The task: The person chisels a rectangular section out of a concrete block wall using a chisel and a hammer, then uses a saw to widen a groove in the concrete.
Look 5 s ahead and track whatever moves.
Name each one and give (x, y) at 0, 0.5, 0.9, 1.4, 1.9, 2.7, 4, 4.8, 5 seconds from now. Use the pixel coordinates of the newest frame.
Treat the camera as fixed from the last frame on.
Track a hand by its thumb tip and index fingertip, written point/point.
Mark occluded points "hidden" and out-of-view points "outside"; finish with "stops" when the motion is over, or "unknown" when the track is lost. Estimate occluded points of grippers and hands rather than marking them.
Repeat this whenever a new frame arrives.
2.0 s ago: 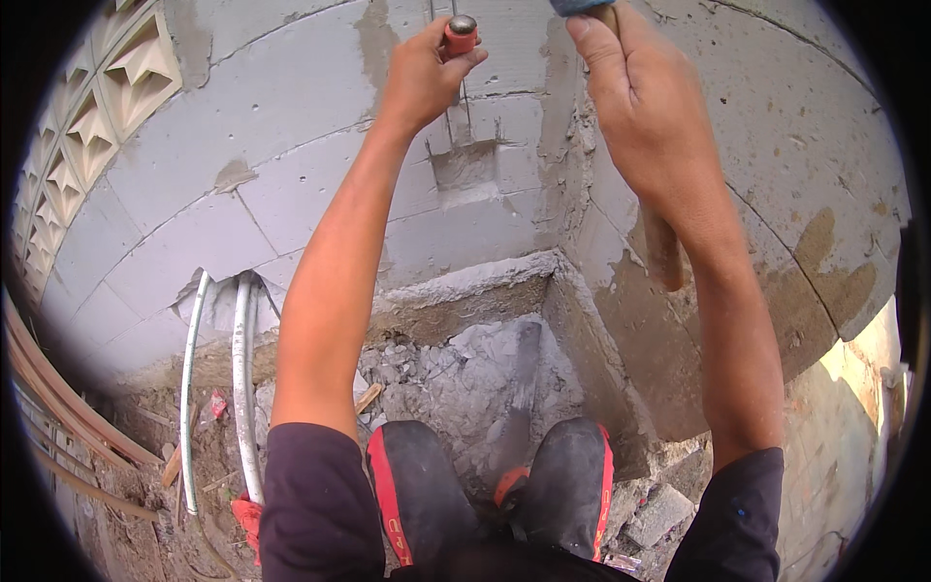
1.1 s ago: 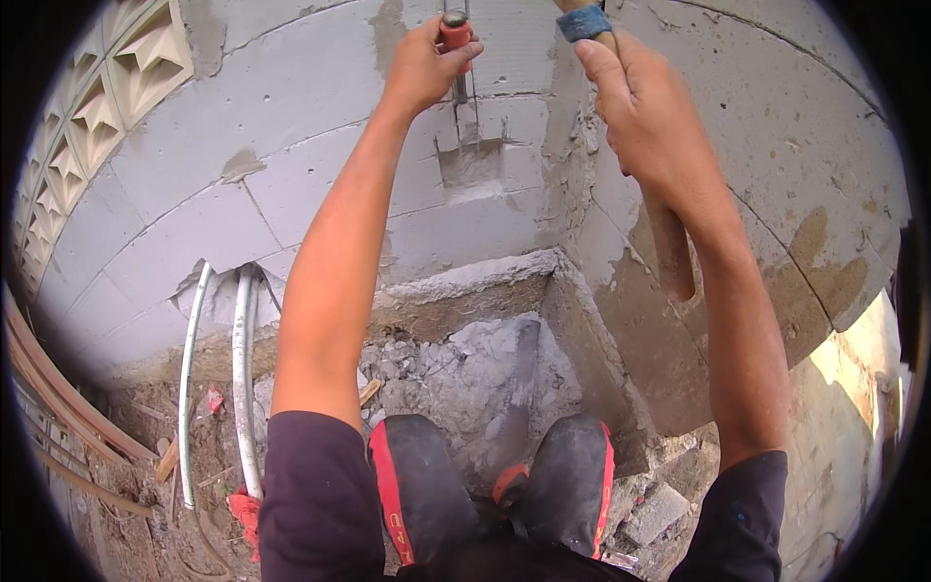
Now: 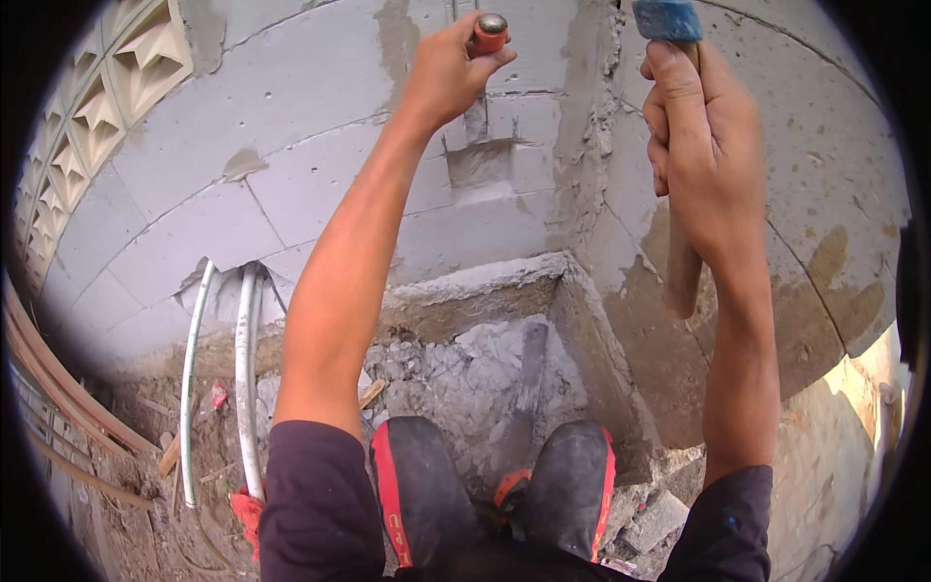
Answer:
chisel with red handle: (487, 44) (489, 55) (461, 65) (472, 58) (479, 60) (475, 59) (469, 66) (480, 77) (469, 108)
wooden-handled hammer with blue band: (676, 87) (621, 111) (618, 107) (651, 73) (636, 67) (644, 49) (651, 53) (606, 99) (619, 112)
left hand: (512, 54)/(502, 36) (508, 57)/(499, 43) (486, 56)/(479, 47) (494, 56)/(486, 46) (501, 57)/(494, 47) (500, 53)/(491, 43) (494, 66)/(482, 57) (497, 82)/(483, 72) (487, 100)/(479, 90)
right hand: (654, 51)/(641, 77) (595, 52)/(616, 81) (588, 56)/(605, 87) (612, 8)/(615, 39) (610, 6)/(606, 35) (581, 11)/(602, 41) outside/(598, 12) (558, 50)/(578, 63) (585, 63)/(600, 98)

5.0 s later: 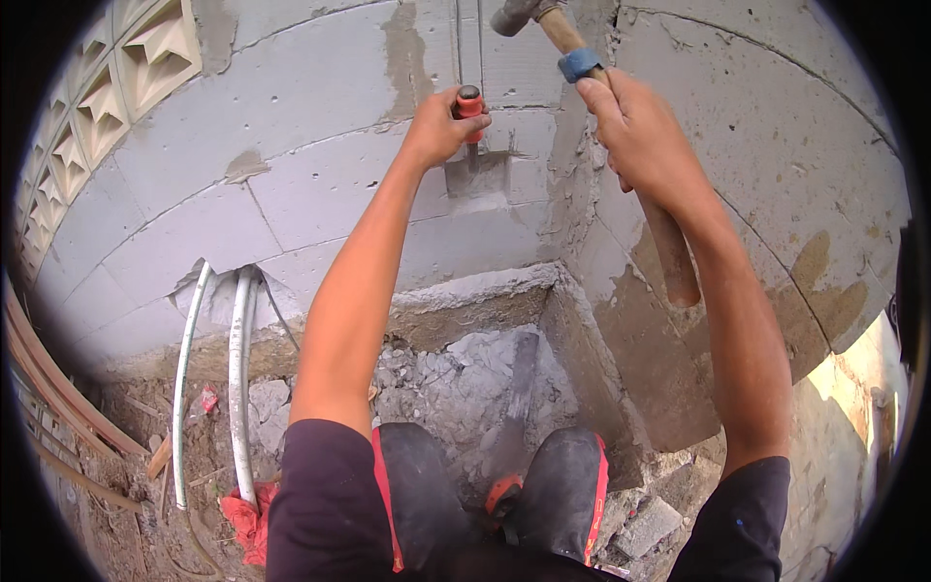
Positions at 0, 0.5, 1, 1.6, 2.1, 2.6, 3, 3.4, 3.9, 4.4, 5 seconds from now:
chisel with red handle: (471, 119) (495, 76) (491, 79) (488, 80) (474, 83) (470, 89) (461, 60) (491, 49) (486, 54) (492, 49) (481, 49)
wooden-handled hammer with blue band: (617, 128) (670, 114) (635, 93) (626, 81) (621, 82) (605, 105) (645, 252) (673, 191) (652, 113) (629, 116) (685, 97)
left hand: (490, 113)/(482, 103) (508, 88)/(501, 75) (504, 86)/(497, 75) (503, 80)/(494, 68) (495, 77)/(484, 67) (495, 86)/(483, 78) (479, 60)/(475, 48) (511, 63)/(503, 45) (509, 67)/(501, 51) (511, 54)/(497, 43) (502, 46)/(490, 35)
right hand: (587, 81)/(599, 114) (652, 72)/(645, 100) (606, 63)/(612, 95) (587, 46)/(605, 72) (570, 46)/(591, 76) (579, 84)/(599, 117) (638, 229)/(633, 254) (671, 177)/(655, 197) (625, 88)/(633, 111) (609, 78)/(623, 110) (657, 48)/(657, 88)

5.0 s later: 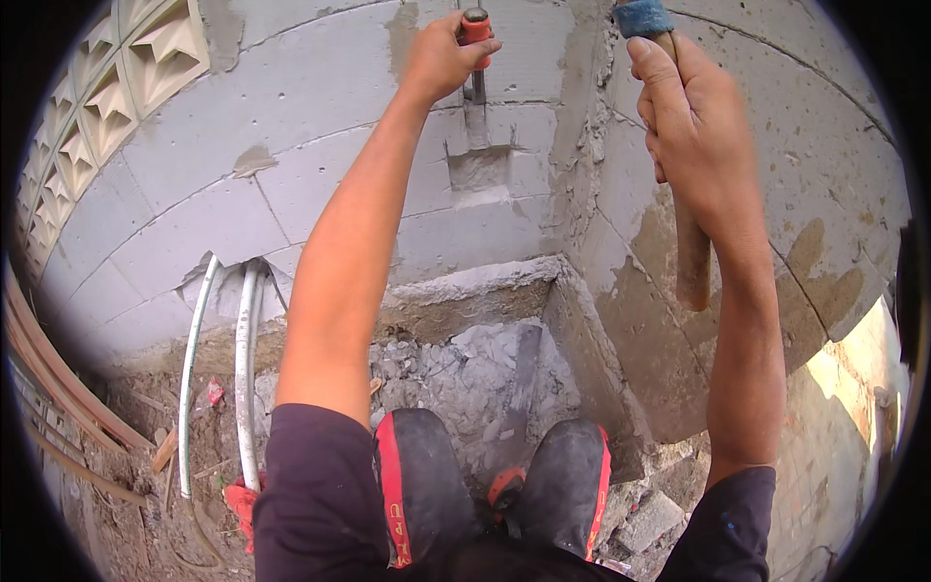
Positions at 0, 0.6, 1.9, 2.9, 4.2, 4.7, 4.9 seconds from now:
chisel with red handle: (476, 48) (474, 52) (474, 50) (468, 63) (475, 68) (472, 78) (475, 60)
wooden-handled hammer with blue band: (666, 87) (602, 65) (649, 49) (640, 42) (610, 55) (598, 81) (645, 77)
left hand: (496, 44)/(485, 34) (491, 49)/(480, 37) (493, 49)/(482, 37) (487, 57)/(470, 48) (497, 65)/(485, 55) (493, 77)/(480, 66) (491, 63)/(480, 53)
right hand: (637, 42)/(639, 80) (564, 31)/(575, 50) outside/(606, 5) outside/(609, 8) (561, 14)/(583, 43) (562, 51)/(583, 81) (610, 25)/(619, 60)

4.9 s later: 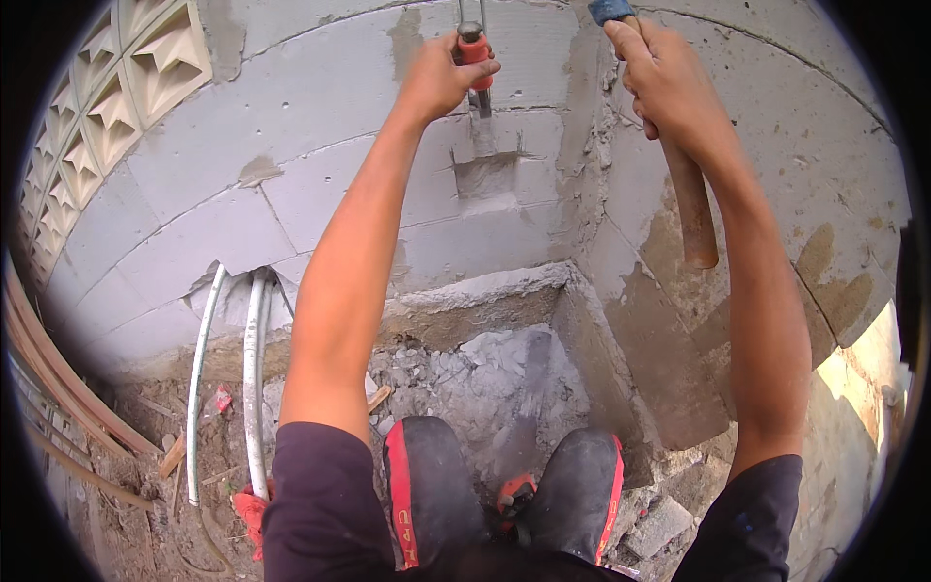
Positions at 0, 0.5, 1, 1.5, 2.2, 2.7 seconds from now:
chisel with red handle: (477, 65) (476, 67) (473, 88) (481, 78) (481, 66) (483, 65)
wooden-handled hammer with blue band: (649, 80) (636, 58) (601, 97) (648, 93) (609, 110) (606, 90)
left hand: (494, 68)/(482, 58) (489, 65)/(477, 55) (493, 84)/(479, 71) (504, 87)/(495, 70) (501, 77)/(493, 62) (503, 70)/(491, 58)
right hand: (612, 27)/(622, 63) (586, 8)/(593, 31) (564, 68)/(584, 95) (621, 53)/(633, 86) (578, 75)/(594, 98) (573, 64)/(592, 100)

